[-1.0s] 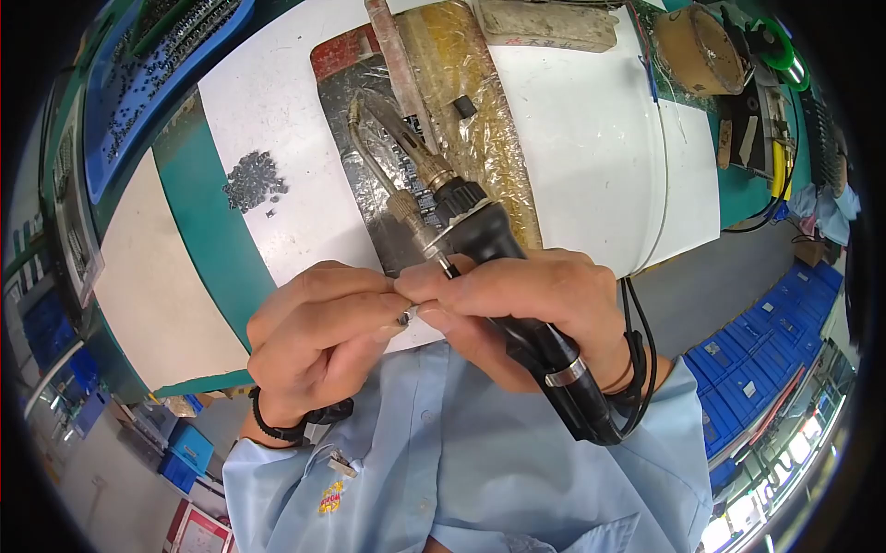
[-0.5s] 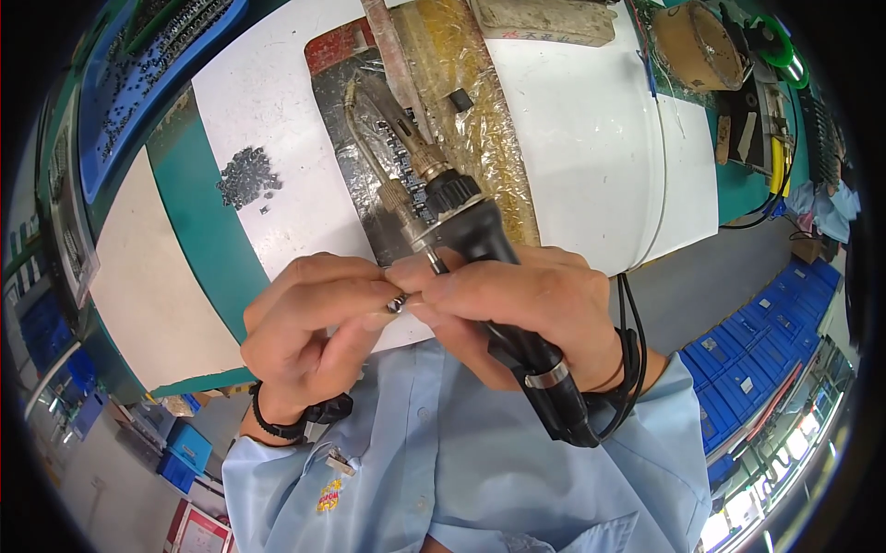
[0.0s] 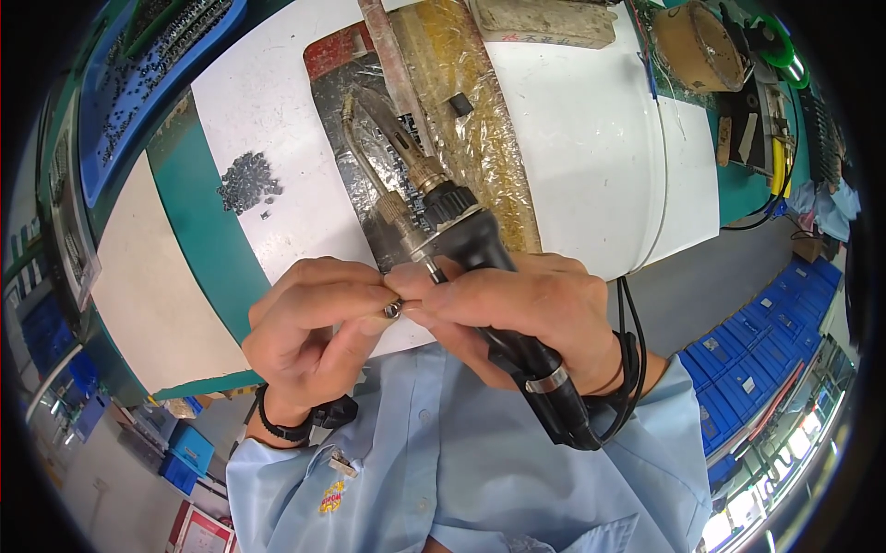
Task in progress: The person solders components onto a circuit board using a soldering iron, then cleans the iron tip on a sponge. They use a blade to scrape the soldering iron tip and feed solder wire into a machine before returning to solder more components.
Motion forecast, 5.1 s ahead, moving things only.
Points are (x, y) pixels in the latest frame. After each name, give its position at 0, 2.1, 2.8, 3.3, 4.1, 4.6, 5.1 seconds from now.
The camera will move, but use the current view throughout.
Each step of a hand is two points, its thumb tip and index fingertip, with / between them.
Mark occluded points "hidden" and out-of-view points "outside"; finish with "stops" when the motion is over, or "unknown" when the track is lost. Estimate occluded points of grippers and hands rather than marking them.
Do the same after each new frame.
black soldering iron with feed tube: (461, 227) (498, 170) (563, 185) (515, 242) (527, 241) (514, 242) (512, 238)
small black electronic component: (393, 310) (394, 165) stops
left hand: (386, 307)/(378, 290) (374, 170)/(385, 170) (377, 166)/(389, 165) stops
right hand: (449, 345)/(399, 284) (444, 249)/(455, 212) (534, 334)/(561, 203) (532, 413)/(539, 221) (539, 413)/(542, 211) (521, 413)/(526, 209) (526, 413)/(526, 209)

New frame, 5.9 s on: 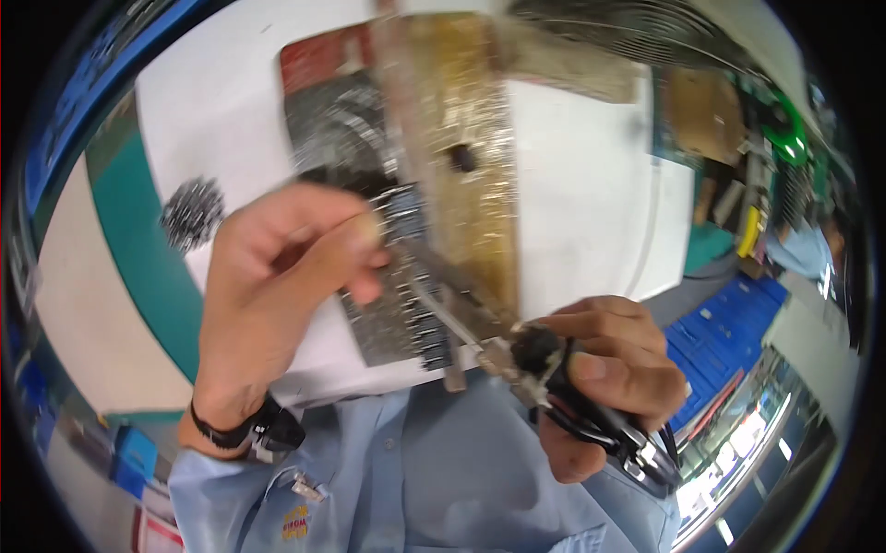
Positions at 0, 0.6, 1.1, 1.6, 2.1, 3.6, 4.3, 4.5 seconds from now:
black soldering iron with feed tube: (540, 355) (511, 320) (451, 289) (479, 288) hidden (692, 304) (728, 160) (727, 152)
left hand: (361, 230)/(370, 224) (293, 199)/(297, 214) (262, 197)/(266, 205) (248, 209)/(264, 193) (319, 207)/(330, 205) (310, 403)/(323, 407) (321, 367)/(346, 361) (304, 367)/(337, 371)
right hand: (548, 491)/(584, 344) (468, 366)/(489, 363) (430, 344)/(442, 334) (451, 349)/(474, 327) (483, 307)/(519, 287) (683, 300)/(697, 269) (739, 154)/(718, 114) (738, 148)/(716, 110)

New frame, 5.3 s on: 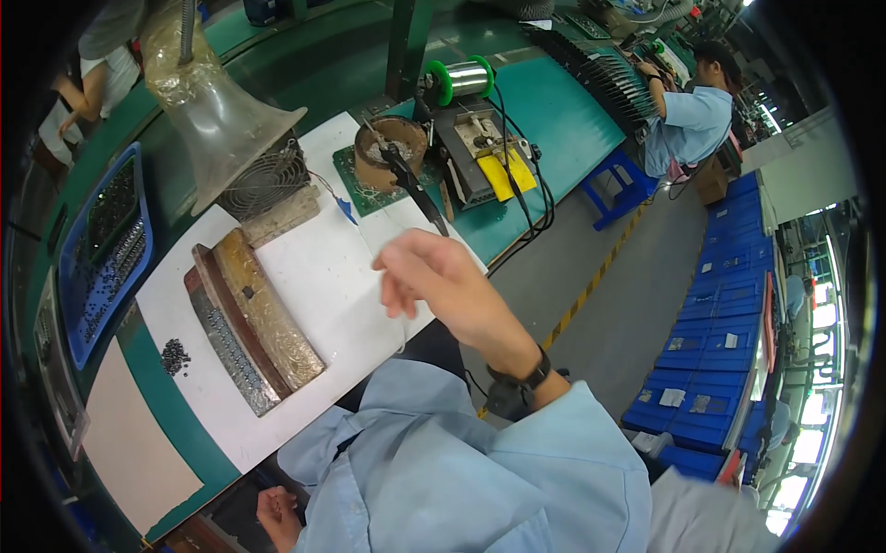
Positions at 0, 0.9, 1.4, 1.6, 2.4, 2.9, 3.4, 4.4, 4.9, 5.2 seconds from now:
left hand: (276, 489)/(283, 497) (185, 456)/(208, 464) (187, 454)/(194, 463) (190, 453)/(202, 464) (198, 455)/(213, 469) (195, 487)/(215, 487) (511, 308)/(506, 313) (530, 191)/(501, 178) stops
right hand: (393, 246)/(378, 270) (558, 243)/(552, 245) (552, 153)/(550, 172) (550, 154)/(548, 173) (533, 171)/(546, 183) (525, 158)/(539, 173) (522, 161)/(536, 174) (464, 102)/(456, 101) (445, 101)/(440, 95) (465, 103)/(457, 98)

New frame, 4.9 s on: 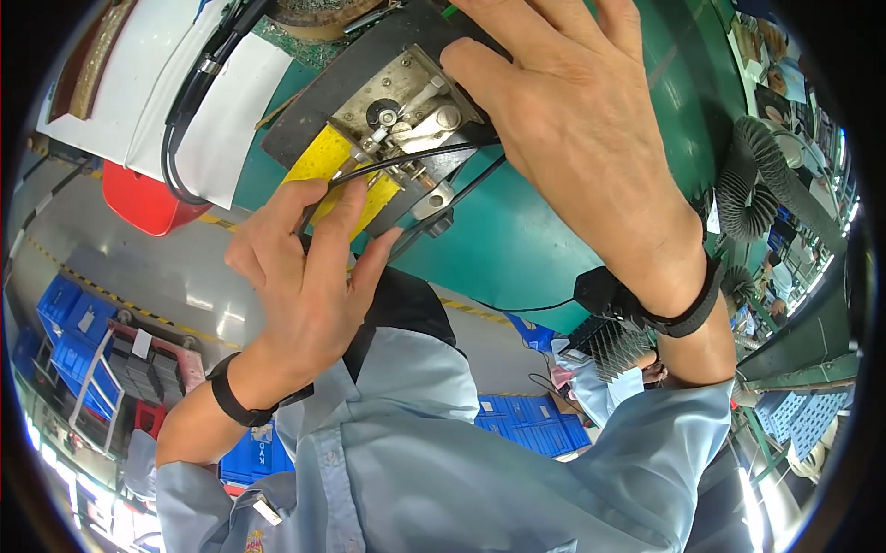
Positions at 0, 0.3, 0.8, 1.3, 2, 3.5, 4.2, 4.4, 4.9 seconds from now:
green spool of solder wire: (526, 19) (530, 20) (536, 22) hidden hidden (562, 45) (555, 43) (566, 40) (544, 47)
right hand: (478, 19)/(494, 7) (486, 62)/(498, 45) (479, 82)/(485, 63) (506, 85)/(506, 62) (504, 82)/(511, 74) (515, 111)/(507, 81) (497, 103)/(493, 55) (512, 103)/(509, 55) (434, 299)/(427, 275)

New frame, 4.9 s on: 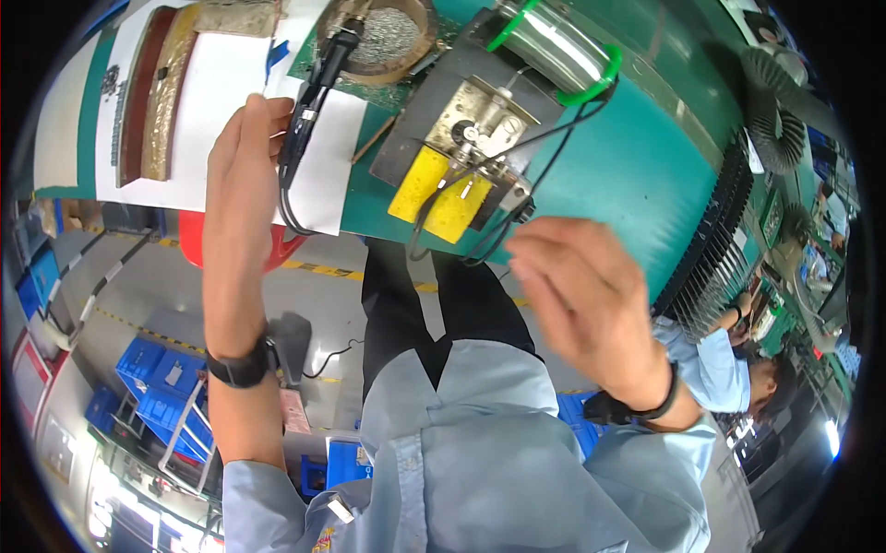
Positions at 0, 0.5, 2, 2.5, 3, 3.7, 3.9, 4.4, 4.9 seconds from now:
black soldering iron with feed tube: (334, 58) (307, 136) hidden (329, 237) (338, 243) stops
left hand: (259, 91)/(279, 94) (261, 163)/(324, 156) unknown
right hand: (533, 268)/(525, 247) (466, 305)/(464, 289) (447, 295)/(445, 282) (449, 295)/(448, 282) unknown

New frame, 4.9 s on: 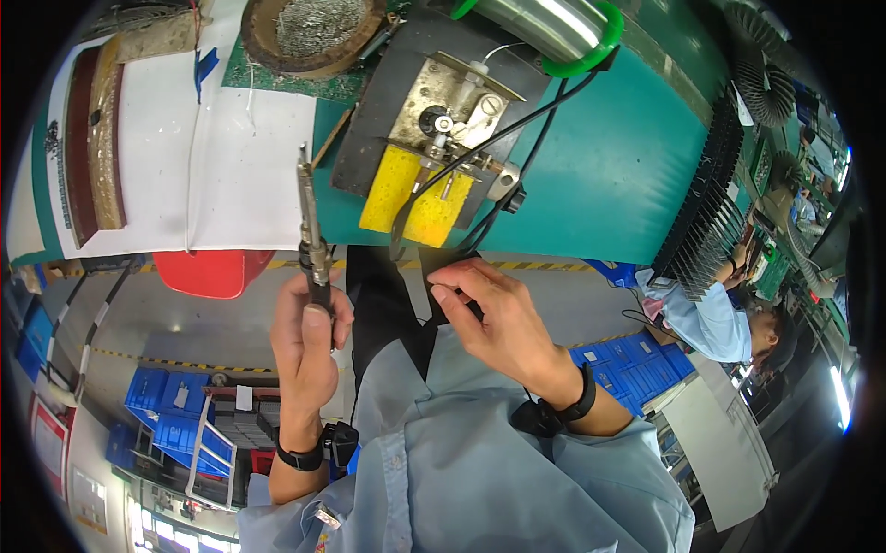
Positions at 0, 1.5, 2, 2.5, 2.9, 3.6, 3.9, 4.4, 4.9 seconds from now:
black soldering iron with feed tube: (316, 263) (316, 265) (301, 268) (259, 299) (253, 307) (472, 231) (444, 200) (436, 224) (432, 227)
scraper blade with wrapped handle: (331, 137) (331, 137) (331, 137) hidden hidden (622, 265) (623, 246) (622, 184) (615, 177)
left hand: (312, 306)/(331, 274) (317, 307)/(326, 270) (286, 309)/(313, 273) (249, 338)/(278, 297) (252, 349)/(277, 307) (449, 259)/(419, 205) (444, 228)/(415, 179) (429, 240)/(406, 188) (422, 244)/(401, 190)
right hand: (442, 295)/(440, 280) (442, 288)/(439, 276) (435, 313)/(432, 293) (342, 190)/(334, 166) (316, 239)/(307, 217) (625, 271)/(603, 268) (622, 252)/(603, 252) (627, 194)/(605, 202) (615, 190)/(598, 198)

